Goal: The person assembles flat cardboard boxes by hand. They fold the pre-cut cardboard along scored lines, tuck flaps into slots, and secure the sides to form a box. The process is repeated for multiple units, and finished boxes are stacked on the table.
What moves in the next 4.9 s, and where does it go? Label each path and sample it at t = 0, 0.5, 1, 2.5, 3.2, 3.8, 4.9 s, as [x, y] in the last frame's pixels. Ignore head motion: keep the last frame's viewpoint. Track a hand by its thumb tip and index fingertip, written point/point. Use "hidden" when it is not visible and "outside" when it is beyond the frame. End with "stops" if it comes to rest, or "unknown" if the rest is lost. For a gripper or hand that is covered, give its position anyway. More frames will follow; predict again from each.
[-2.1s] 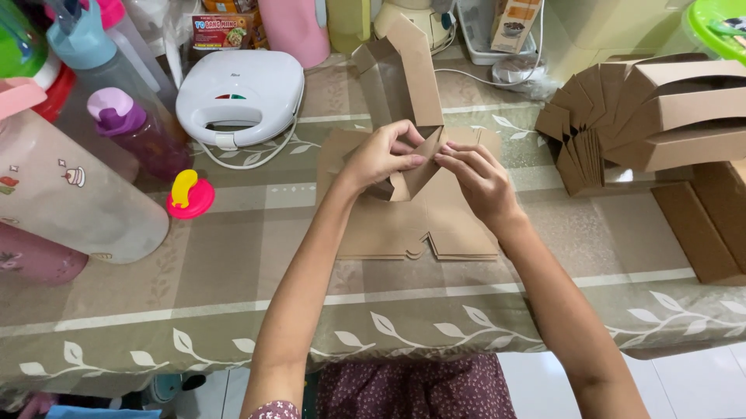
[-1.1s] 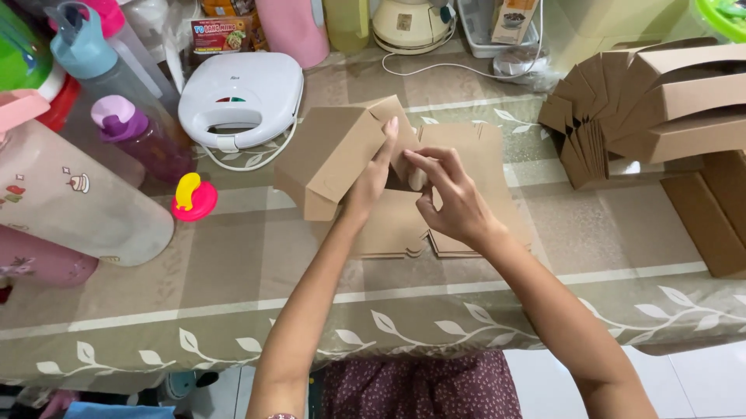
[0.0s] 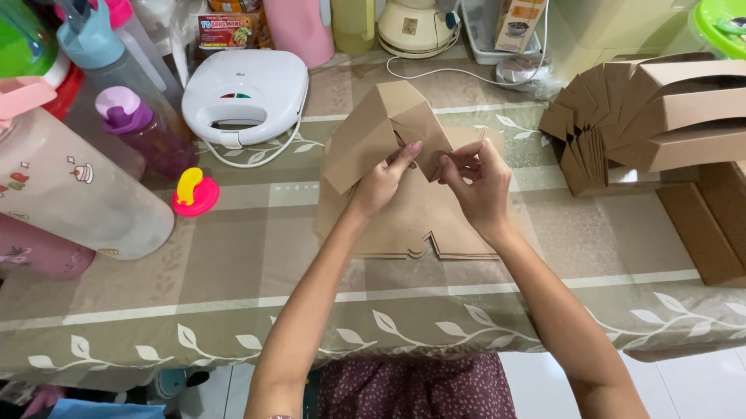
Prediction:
brown cardboard box with hinged lid: [382, 135] [377, 133] [376, 140] [375, 156] [382, 158] stops
left hand: [418, 144]/[421, 148] [420, 144]/[423, 146] [438, 152]/[443, 153] [409, 155]/[409, 148] [418, 150]/[418, 148] [424, 154]/[422, 148] [431, 164]/[427, 151]
right hand: [445, 159]/[454, 157] [445, 160]/[451, 153] [448, 163]/[447, 162] [485, 105]/[485, 97] [437, 142]/[445, 148] [439, 144]/[447, 148] [441, 141]/[441, 143]

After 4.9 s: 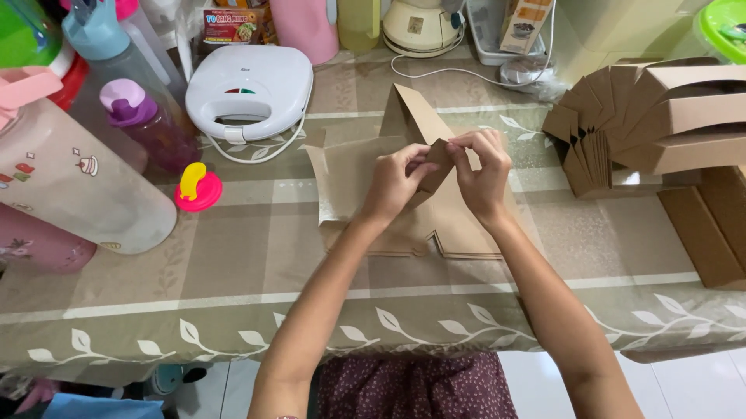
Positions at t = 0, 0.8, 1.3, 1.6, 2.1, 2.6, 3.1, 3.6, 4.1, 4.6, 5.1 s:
brown cardboard box with hinged lid: [389, 157] [385, 137] [385, 132] [388, 130] [385, 129] [389, 133] [398, 145] [431, 127] [429, 128] [431, 132] [423, 133]
left hand: [439, 164]/[434, 150] [426, 142]/[420, 141] [423, 148]/[415, 151] [427, 150]/[417, 153] [429, 152]/[421, 154] [425, 151]/[418, 156] [429, 161]/[427, 157] [405, 158]/[387, 119] [401, 153]/[391, 142] [412, 167]/[421, 157] [414, 177]/[419, 165]
right hand: [449, 141]/[449, 142] [415, 169]/[432, 158] [430, 156]/[444, 158] [430, 155]/[444, 158] [433, 155]/[447, 157] [438, 156]/[442, 158] [423, 180]/[428, 125] [458, 162]/[500, 89] [422, 178]/[422, 141] [422, 172]/[423, 179] [423, 173]/[422, 179]

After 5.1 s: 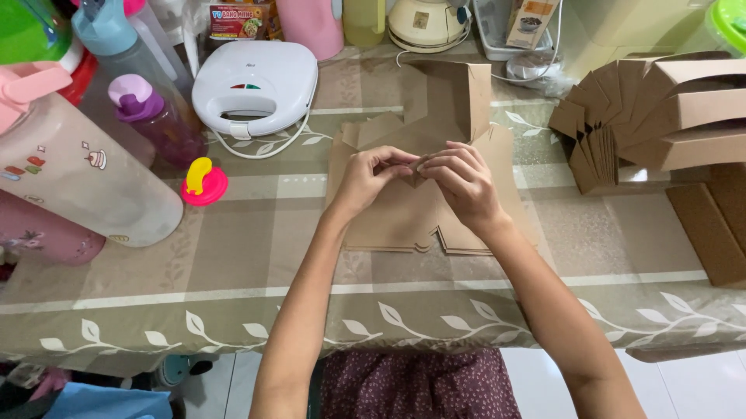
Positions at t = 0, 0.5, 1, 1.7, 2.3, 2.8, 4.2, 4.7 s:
brown cardboard box with hinged lid: [425, 128] [419, 128] [414, 137] [406, 139] [408, 137] [415, 146] [410, 139] [408, 139]
left hand: [417, 172]/[421, 160] [420, 177]/[423, 163] [399, 197]/[402, 193] [395, 215]/[383, 202] [389, 208]/[384, 201] [408, 212]/[405, 198] [419, 193]/[409, 206] [416, 193]/[408, 204]
right hand: [425, 167]/[424, 174] [421, 171]/[424, 176] [423, 208]/[420, 179] [393, 200]/[395, 203] [396, 190]/[400, 197] [428, 198]/[416, 200] [424, 185]/[423, 183] [424, 185]/[422, 184]

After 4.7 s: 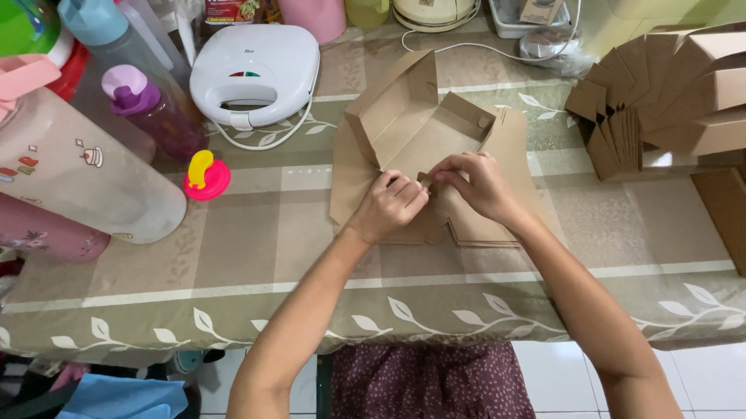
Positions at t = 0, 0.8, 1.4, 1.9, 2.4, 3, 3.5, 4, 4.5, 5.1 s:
brown cardboard box with hinged lid: [417, 128] [423, 126] [423, 125] [412, 126] [386, 99] [444, 148] [457, 147] [442, 157] [442, 170] [425, 88]
left hand: [426, 185]/[418, 196] [422, 188]/[416, 202] [425, 209]/[425, 185] [430, 210]/[424, 194] [442, 168]/[434, 165] [409, 138]/[408, 137] [401, 133]/[390, 111] [390, 139]/[393, 145] [392, 149]/[385, 154] [359, 84]/[355, 84]
right hand: [434, 176]/[432, 175] [431, 186]/[428, 183] [432, 187]/[428, 191] [434, 192]/[435, 195] [504, 136]/[504, 104] [498, 129]/[494, 125] [507, 117]/[501, 124] [492, 140]/[502, 136] [494, 150]/[506, 138] [484, 84]/[476, 84]

